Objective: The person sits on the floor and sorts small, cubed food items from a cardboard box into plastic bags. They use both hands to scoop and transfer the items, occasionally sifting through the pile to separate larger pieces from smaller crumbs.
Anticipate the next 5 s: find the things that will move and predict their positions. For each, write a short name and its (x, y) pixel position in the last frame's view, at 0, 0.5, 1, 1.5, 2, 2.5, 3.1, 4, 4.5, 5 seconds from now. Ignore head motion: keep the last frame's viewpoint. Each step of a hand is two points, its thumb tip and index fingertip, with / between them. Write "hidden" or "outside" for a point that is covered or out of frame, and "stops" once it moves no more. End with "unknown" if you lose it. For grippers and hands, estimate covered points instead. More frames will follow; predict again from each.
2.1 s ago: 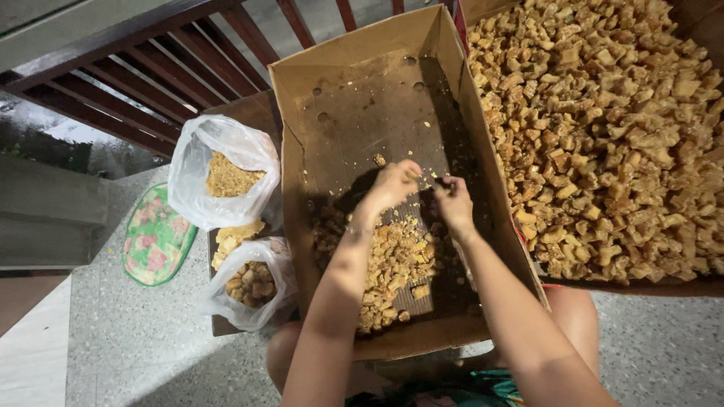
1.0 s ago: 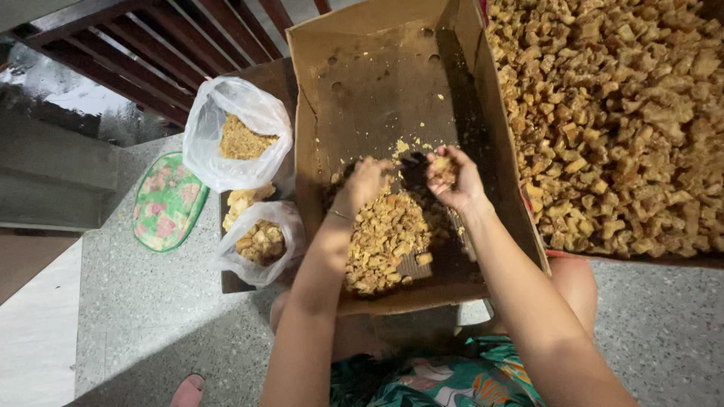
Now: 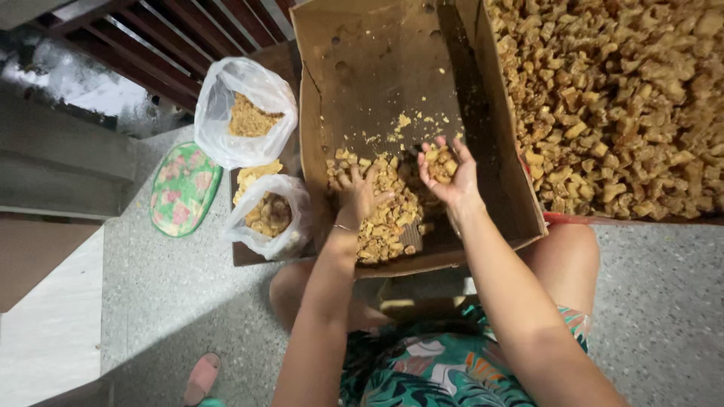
pile of small fried cubes and crumbs: (382, 210) (377, 211) (377, 211) (378, 206) (378, 205) (378, 205) (378, 205) (378, 205) (373, 208) (367, 210)
handful of golden fried cubes: (440, 164) (446, 160) (420, 171) (437, 164) (517, 116) hidden hidden hidden hidden hidden
left hand: (393, 193)/(374, 163) (368, 172)/(369, 169) (395, 148)/(394, 139) (376, 210)/(363, 184) (348, 190)/(353, 186) (350, 187)/(360, 194) (362, 202)/(371, 194) (302, 195)/(299, 188) (378, 200)/(377, 184) (300, 203)/(297, 189)
right hand: (457, 139)/(442, 138) (466, 141)/(444, 133) (438, 145)/(410, 147) (458, 144)/(433, 138) (551, 91)/(529, 97) (650, 61)/(649, 50) (411, 177)/(406, 173) (429, 172)/(429, 164) stops

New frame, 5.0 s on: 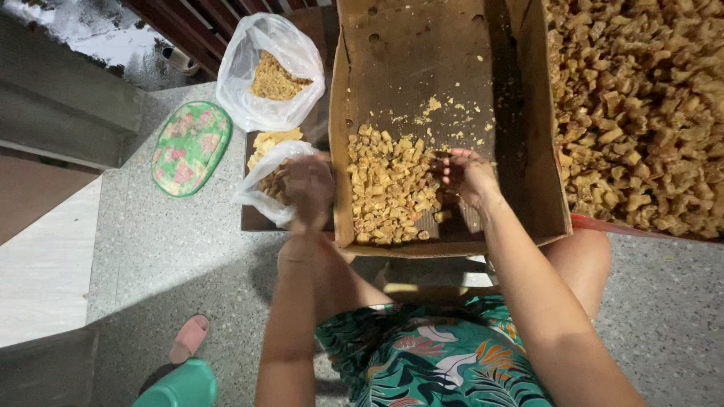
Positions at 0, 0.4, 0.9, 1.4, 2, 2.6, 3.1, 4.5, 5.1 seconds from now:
pile of small fried cubes and crumbs: (391, 185) (391, 185) (391, 185) (391, 185) (402, 181) (419, 175) stops
handful of golden fried cubes: hidden hidden hidden hidden (485, 162) (498, 151) (494, 145) (487, 147) (481, 150)
left hand: (322, 173)/(321, 158) (362, 170)/(352, 156) (396, 177)/(394, 158) (431, 141)/(429, 129) (422, 185)/(432, 159) (462, 190)/(465, 165) (441, 155)/(440, 149) (405, 187)/(401, 165) (466, 157)/(499, 126)
right hand: (456, 159)/(454, 152) (465, 155)/(465, 148) (468, 154)/(467, 148) (475, 139)/(463, 145) (501, 144)/(495, 144) (516, 132)/(505, 129) (520, 130)/(501, 119) (512, 131)/(497, 118) (496, 132)/(471, 122)

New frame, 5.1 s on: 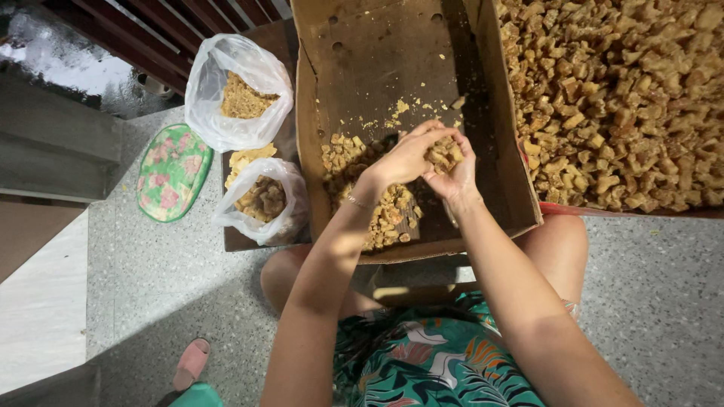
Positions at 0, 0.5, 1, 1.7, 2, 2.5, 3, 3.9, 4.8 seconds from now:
pile of small fried cubes and crumbs: (378, 198) (378, 198) (379, 183) (387, 187) (376, 183) (373, 183) (389, 188) (379, 198) (379, 198)
handful of golden fried cubes: (443, 153) (492, 118) hidden hidden hidden hidden hidden hidden hidden
handful of golden fried cubes: hidden hidden hidden hidden hidden hidden (467, 123) (461, 109) (607, 94)
left hand: (429, 161)/(457, 128) (351, 164)/(357, 162) (394, 186)/(414, 151) (374, 146)/(372, 135) (421, 151)/(421, 159) (416, 175)/(415, 156) (370, 128)/(378, 131) (424, 152)/(427, 150) (362, 156)/(365, 150)
right hand: (457, 132)/(431, 125) (507, 89)/(502, 98) (719, 46)/outside (469, 152)/(468, 144) (438, 171)/(441, 144) (447, 172)/(448, 151) (481, 117)/(477, 118) (472, 100)/(462, 98) (622, 69)/(624, 75)

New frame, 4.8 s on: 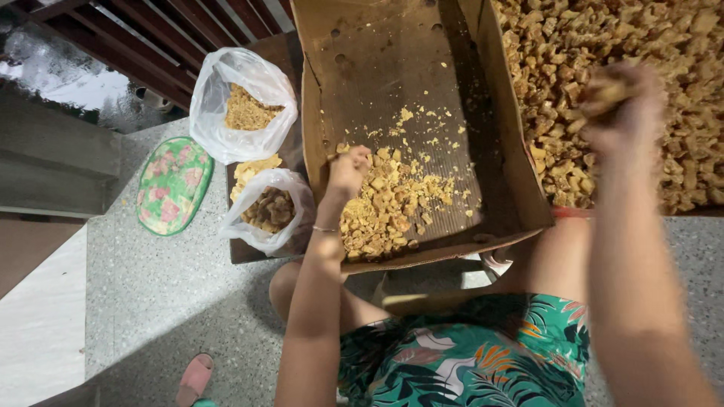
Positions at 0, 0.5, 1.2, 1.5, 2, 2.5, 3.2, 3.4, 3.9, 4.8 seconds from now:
pile of small fried cubes and crumbs: (382, 203) (386, 199) (376, 213) (375, 211) (374, 217) (374, 217) (383, 206) (382, 202) (380, 208) (371, 211)
handful of golden fried cubes: hidden hidden hidden hidden (394, 142) (394, 168) hidden hidden hidden hidden
left hand: (366, 161)/(369, 155) (384, 171)/(384, 164) (375, 191)/(363, 163) (378, 188)/(366, 159) (355, 164)/(356, 161) (393, 147)/(399, 147) (361, 190)/(360, 168) (364, 189)/(367, 181) (370, 181)/(379, 169) (374, 177)/(378, 177)
right hand: (620, 72)/(622, 77) (472, 119)/(466, 114) (393, 168)/(374, 155) (384, 169)/(377, 161) (399, 135)/(393, 133) (403, 137)/(373, 145) (656, 42)/(647, 47) (472, 116)/(453, 107) (410, 158)/(397, 153) (435, 123)/(417, 127)

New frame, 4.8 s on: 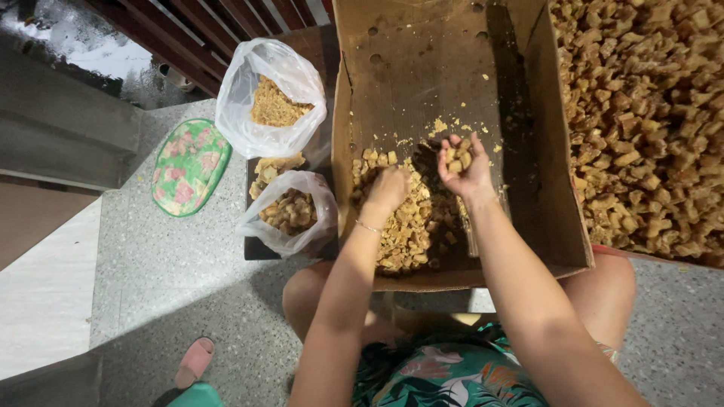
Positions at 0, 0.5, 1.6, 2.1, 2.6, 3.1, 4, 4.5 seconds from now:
handful of golden fried cubes: (458, 157) (440, 173) (442, 167) (451, 162) (448, 164) (450, 165) (492, 148) hidden
left hand: (401, 182)/(405, 182) (410, 155)/(412, 157) (388, 139)/(380, 119) (374, 175)/(376, 152) (420, 153)/(418, 151) (380, 165)/(392, 150) (376, 166)/(380, 154) (388, 244)/(378, 212)
right hand: (473, 133)/(454, 135) (458, 148)/(434, 143) (458, 142)/(441, 143) (469, 139)/(448, 130) (465, 147)/(440, 139) (468, 149)/(452, 143) (511, 126)/(504, 131) unknown

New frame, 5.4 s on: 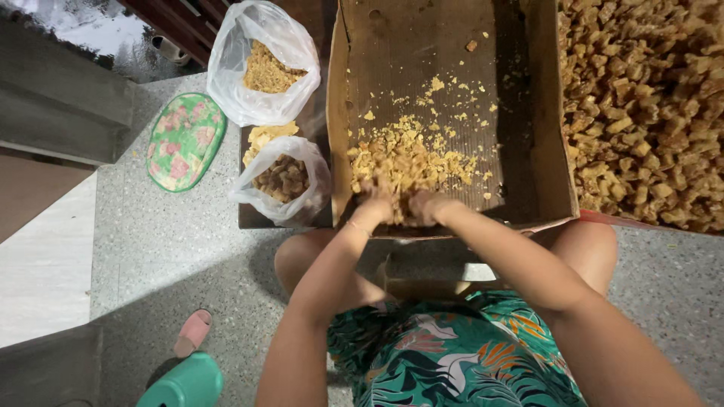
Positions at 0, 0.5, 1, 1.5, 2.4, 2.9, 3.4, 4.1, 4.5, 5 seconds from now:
handful of golden fried cubes: hidden hidden hidden hidden hidden (464, 139) (445, 139) (451, 146) (454, 143) (463, 135)
left hand: (391, 211)/(380, 168) (389, 219)/(386, 212) (390, 211)/(391, 211) (400, 169)/(396, 150) (392, 177)/(398, 165) (387, 178)/(396, 173) (416, 118)/(417, 104) (398, 144)/(409, 129) (364, 144)/(367, 119) (363, 144)/(368, 118)
right hand: (408, 219)/(406, 200) (418, 224)/(412, 222) (412, 215)/(403, 212) (444, 158)/(448, 138) (451, 163)/(450, 142) (480, 123)/(467, 125) (460, 108)/(437, 113) (471, 119)/(446, 120) (474, 114)/(448, 114) (492, 115)/(461, 106)

